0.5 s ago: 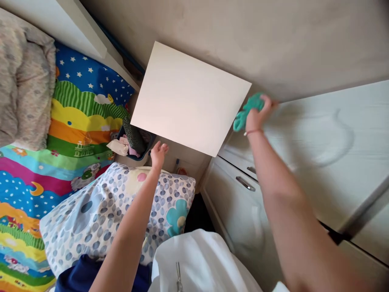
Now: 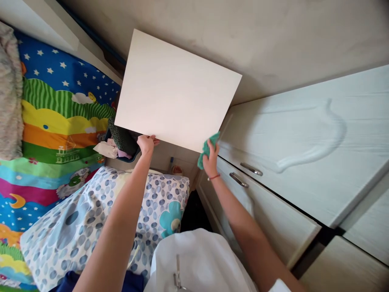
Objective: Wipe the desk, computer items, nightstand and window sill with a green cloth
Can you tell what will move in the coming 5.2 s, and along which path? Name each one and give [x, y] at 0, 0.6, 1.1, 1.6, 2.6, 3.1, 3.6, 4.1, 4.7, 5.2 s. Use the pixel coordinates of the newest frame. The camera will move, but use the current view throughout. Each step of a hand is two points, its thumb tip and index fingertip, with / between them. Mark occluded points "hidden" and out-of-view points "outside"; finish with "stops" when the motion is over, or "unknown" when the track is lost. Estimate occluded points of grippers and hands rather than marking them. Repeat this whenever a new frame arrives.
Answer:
green cloth: [208, 149] [229, 84] [146, 64] [153, 122] [155, 140] [208, 176] [230, 93] [200, 188] [238, 159] [231, 93]
left hand: [155, 135]/[155, 137] [156, 138]/[155, 139] [157, 137]/[158, 140] [165, 162]/[164, 160] [149, 170]/[152, 169] [152, 169]/[155, 168] [171, 139]/[173, 141] [173, 177]/[177, 178] [172, 179]/[173, 181] [173, 182]/[174, 181]
right hand: [205, 156]/[205, 141] [210, 81]/[220, 70] [123, 80]/[118, 73] [150, 140]/[143, 141] [149, 150]/[142, 153] [214, 161]/[209, 160] [225, 105]/[220, 92] [201, 178]/[193, 176] [233, 145]/[227, 145] [224, 101]/[222, 94]

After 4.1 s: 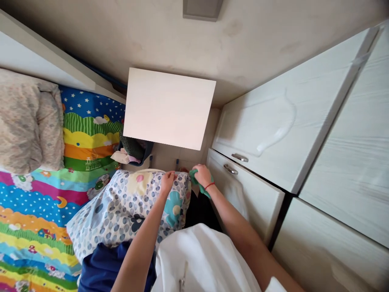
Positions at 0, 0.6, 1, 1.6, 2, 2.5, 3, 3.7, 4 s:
green cloth: [198, 181] [228, 151] [212, 97] [205, 200] [199, 212] outside outside outside outside
left hand: [173, 173]/[176, 173] [172, 175]/[174, 176] [173, 177]/[175, 177] [181, 218]/[182, 218] outside outside outside outside outside
right hand: [197, 172]/[191, 171] [222, 140]/[217, 141] [208, 105]/[206, 99] [195, 183]/[193, 182] [207, 214]/[205, 204] outside unknown

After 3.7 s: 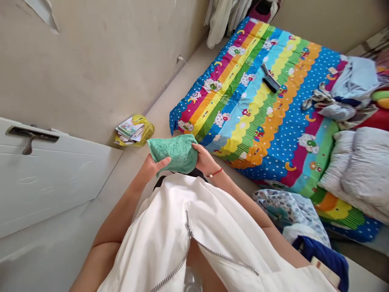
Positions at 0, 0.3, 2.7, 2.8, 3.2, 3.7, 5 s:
green cloth: [174, 153] [172, 104] hidden hidden hidden outside outside
left hand: [171, 157]/[167, 148] [161, 97]/[163, 101] outside outside unknown
right hand: [189, 143]/[185, 144] [186, 95]/[182, 98] unknown

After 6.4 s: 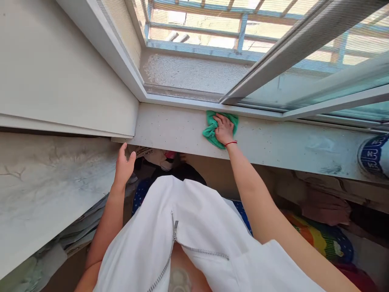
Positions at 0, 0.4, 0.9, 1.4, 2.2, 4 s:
green cloth: [219, 128] [217, 124] [202, 135] [168, 134] [197, 113] [274, 142]
cream curtain with bamboo print: [52, 187] [43, 185] [46, 175] [43, 181] [41, 181] [70, 176]
left hand: [135, 152]/[127, 143] [104, 143]/[78, 138] [99, 135]/[62, 129] [95, 139]/[61, 127] [100, 140]/[64, 125] [92, 134]/[61, 120]
right hand: [218, 127]/[213, 119] [221, 122]/[217, 117] [195, 140]/[194, 128] [170, 139]/[164, 128] [199, 119]/[194, 110] [279, 141]/[282, 134]

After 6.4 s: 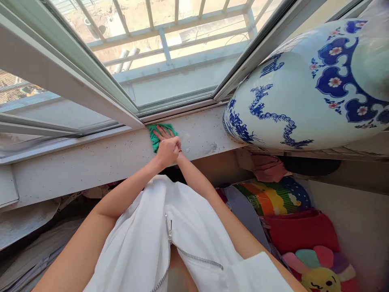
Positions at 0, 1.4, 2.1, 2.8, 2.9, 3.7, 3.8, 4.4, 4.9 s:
green cloth: [161, 135] [214, 135] [210, 118] [235, 162] [231, 156] [249, 149] [263, 145] [287, 133] [278, 135]
small clear plastic scrap: [183, 145] [134, 172] [137, 173] [140, 175] [139, 176] [212, 173] [213, 173] [225, 172] [226, 168]
left hand: [174, 147]/[177, 149] [134, 174]/[131, 182] [131, 174]/[134, 169] [139, 175]/[143, 174] [138, 175]/[142, 174] [217, 173]/[216, 172] [218, 174]/[217, 171] [231, 174]/[228, 172] [236, 170]/[231, 167]
right hand: [159, 142]/[152, 132] [213, 133]/[213, 125] [203, 114]/[213, 108] [241, 159]/[239, 151] [232, 155]/[233, 145] [257, 151]/[244, 145] [267, 149]/[255, 142] [288, 132]/[288, 122] [276, 144]/[273, 132]

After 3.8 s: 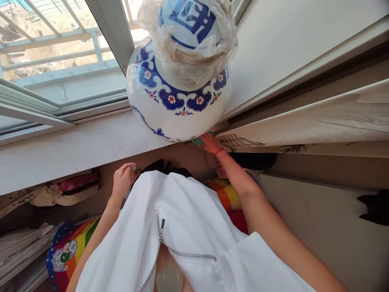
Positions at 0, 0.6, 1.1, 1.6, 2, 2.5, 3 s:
green cloth: [199, 142] [221, 130] [206, 132] [195, 140] [176, 154] [175, 145] [132, 150]
small clear plastic scrap: [132, 169] [143, 167] [143, 162] [136, 172] [131, 174] [107, 188] [53, 204]
left hand: [132, 168]/[137, 167] [142, 168]/[146, 167] [143, 163]/[146, 161] [135, 171]/[139, 170] [129, 173]/[135, 172] [103, 186]/[111, 184] [53, 202]/[63, 198]
right hand: [202, 145]/[193, 139] [221, 129]/[222, 120] [205, 140]/[203, 128] [195, 128]/[195, 123] [184, 154]/[178, 145] [161, 148]/[166, 139] [128, 153]/[128, 141]

